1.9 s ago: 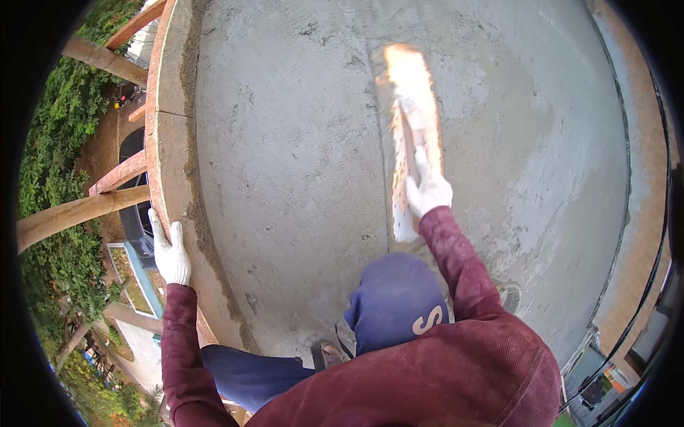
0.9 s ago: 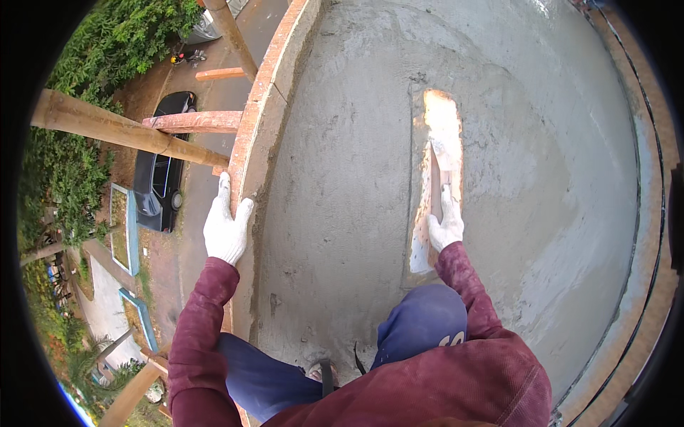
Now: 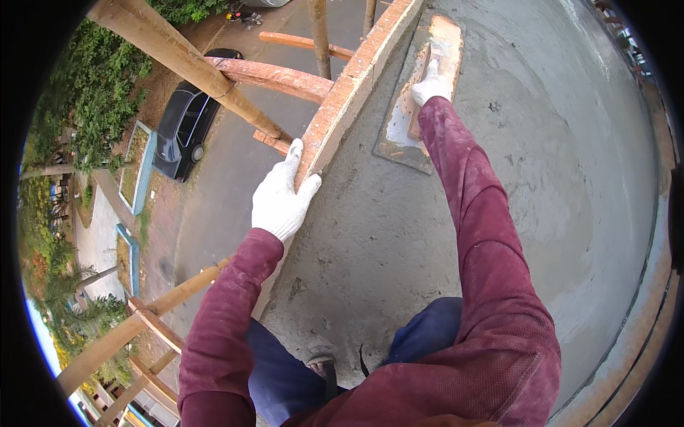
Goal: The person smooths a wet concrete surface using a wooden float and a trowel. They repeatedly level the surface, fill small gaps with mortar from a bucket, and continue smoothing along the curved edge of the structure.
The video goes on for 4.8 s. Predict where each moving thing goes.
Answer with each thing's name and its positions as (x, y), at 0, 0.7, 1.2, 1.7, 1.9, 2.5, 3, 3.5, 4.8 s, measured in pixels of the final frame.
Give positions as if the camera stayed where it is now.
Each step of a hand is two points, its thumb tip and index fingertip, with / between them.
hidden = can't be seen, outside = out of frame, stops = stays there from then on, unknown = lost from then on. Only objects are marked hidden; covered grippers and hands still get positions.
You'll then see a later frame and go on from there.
long wooden float: (425, 91) (432, 188) (495, 207) (482, 156) (488, 120) (481, 195) (529, 227) (522, 218) (451, 252)
left hand: (315, 180)/(291, 143) (310, 174)/(289, 137) (303, 174)/(283, 136) (299, 179)/(278, 143) (305, 177)/(284, 141) (298, 179)/(277, 143) (292, 170)/(274, 137) (290, 162)/(274, 130) (295, 165)/(278, 131)
right hand: (418, 84)/(436, 60) (442, 218)/(449, 176) (492, 220)/(515, 200) (482, 171)/(497, 145) (484, 127)/(495, 104) (486, 221)/(499, 195) (526, 237)/(539, 221) (522, 228)/(535, 213) (467, 282)/(467, 262)

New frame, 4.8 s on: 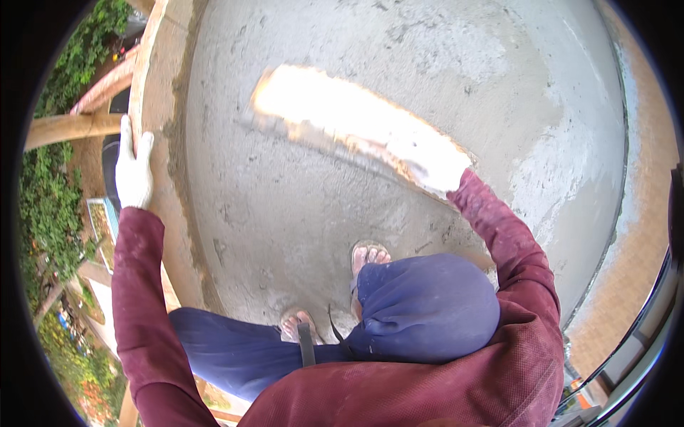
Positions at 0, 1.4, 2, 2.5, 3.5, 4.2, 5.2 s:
long wooden float: (361, 130) (521, 181) (494, 136) (475, 95) (408, 84) (480, 193) (519, 193)
left hand: (147, 133)/(127, 116) (139, 134)/(121, 122) (132, 148)/(115, 131) (136, 149)/(117, 132) (145, 141)/(121, 120) (137, 64)/(116, 57) (140, 81)/(121, 67)
right hand: (402, 157)/(389, 133) (521, 179)/(539, 177) (492, 131)/(518, 118) (468, 100)/(488, 78) (403, 100)/(410, 69) (488, 186)/(512, 193) (521, 180)/(540, 185)

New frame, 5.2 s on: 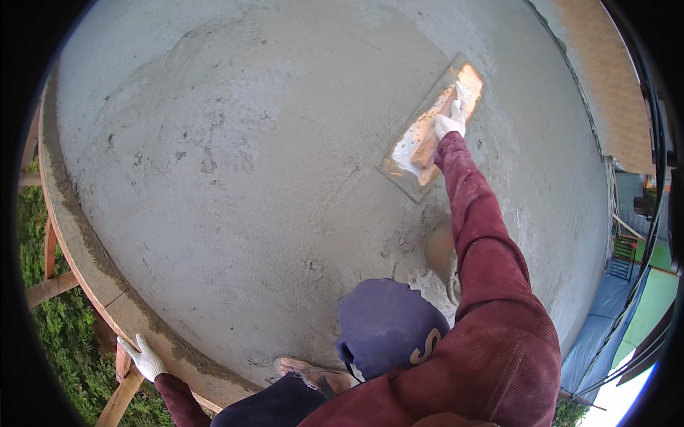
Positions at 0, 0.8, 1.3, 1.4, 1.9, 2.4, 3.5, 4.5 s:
long wooden float: (434, 128) (280, 74) (265, 162) (312, 136) (224, 83) (175, 206) (202, 207) (371, 183)
left hand: (133, 340)/(115, 342) (142, 337)/(120, 338) (140, 339)/(121, 339) (140, 337)/(120, 338) (144, 336)/(121, 338) (144, 336)/(121, 337) (143, 335)/(122, 336) (125, 321)/(108, 323)
right hand: (424, 118)/(444, 100) (279, 62)/(285, 33) (289, 177)/(285, 126) (329, 143)/(343, 95) (226, 76)/(233, 40) (199, 197)/(170, 162) (213, 209)/(188, 196) (508, 285)/(511, 279)

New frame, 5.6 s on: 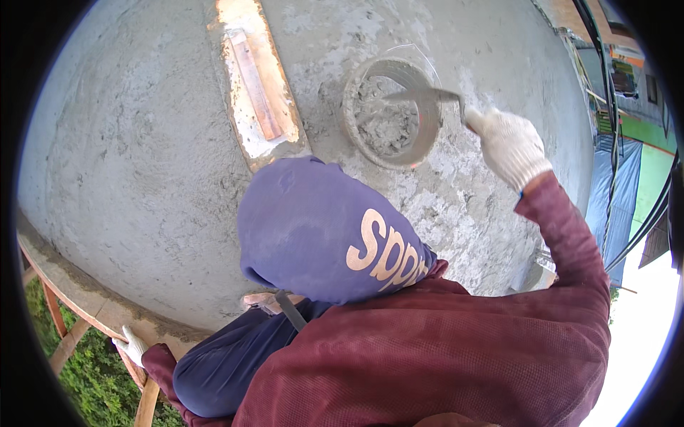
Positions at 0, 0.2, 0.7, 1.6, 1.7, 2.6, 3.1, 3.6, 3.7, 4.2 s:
metal trowel with wooden handle: (440, 98) (410, 98) (447, 119) (397, 144) (405, 142) (378, 67) (155, 44) (177, 49) (170, 56) (201, 33)
right hand: (479, 125)/(471, 116) (448, 123)/(440, 116) (476, 141)/(471, 135) (416, 174)/(412, 155) (423, 182)/(420, 160) (403, 103)/(392, 74) (174, 61)/(168, 48) (178, 52)/(188, 46) (170, 64)/(180, 61) (245, 38)/(234, 16)

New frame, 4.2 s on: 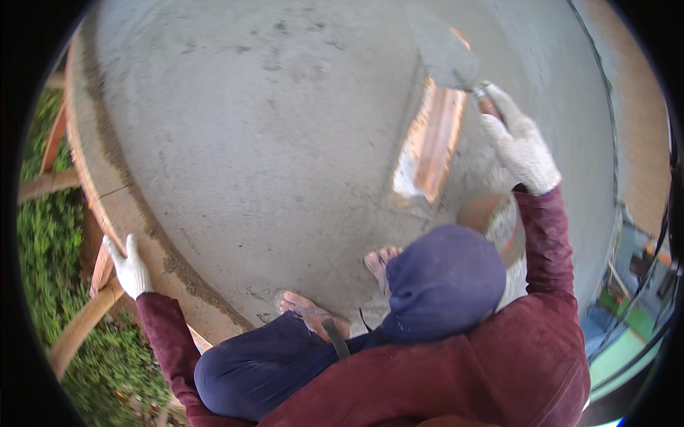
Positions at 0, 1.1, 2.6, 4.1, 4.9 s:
long wooden float: (432, 130) (424, 84) (318, 51) (387, 50) (274, 110)
right hand: (500, 128)/(499, 94) (435, 91)/(449, 60) (332, 51)/(323, 26) (390, 45)/(404, 19) (300, 118)/(294, 77)

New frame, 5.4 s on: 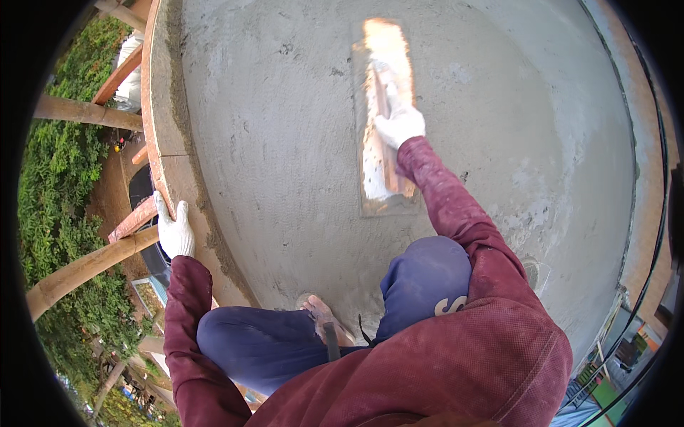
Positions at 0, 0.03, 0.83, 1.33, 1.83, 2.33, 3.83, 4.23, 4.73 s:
long wooden float: (386, 115) (377, 121) (386, 117) (349, 156) (428, 94) (467, 137) (301, 178) (335, 162) (491, 206)
right hand: (381, 119)/(392, 86) (374, 129)/(382, 93) (395, 121)/(394, 87) (374, 181)/(363, 153) (436, 90)/(434, 69) (468, 138)/(485, 117) (335, 185)/(307, 169) (318, 158)/(326, 154) (496, 202)/(519, 195)

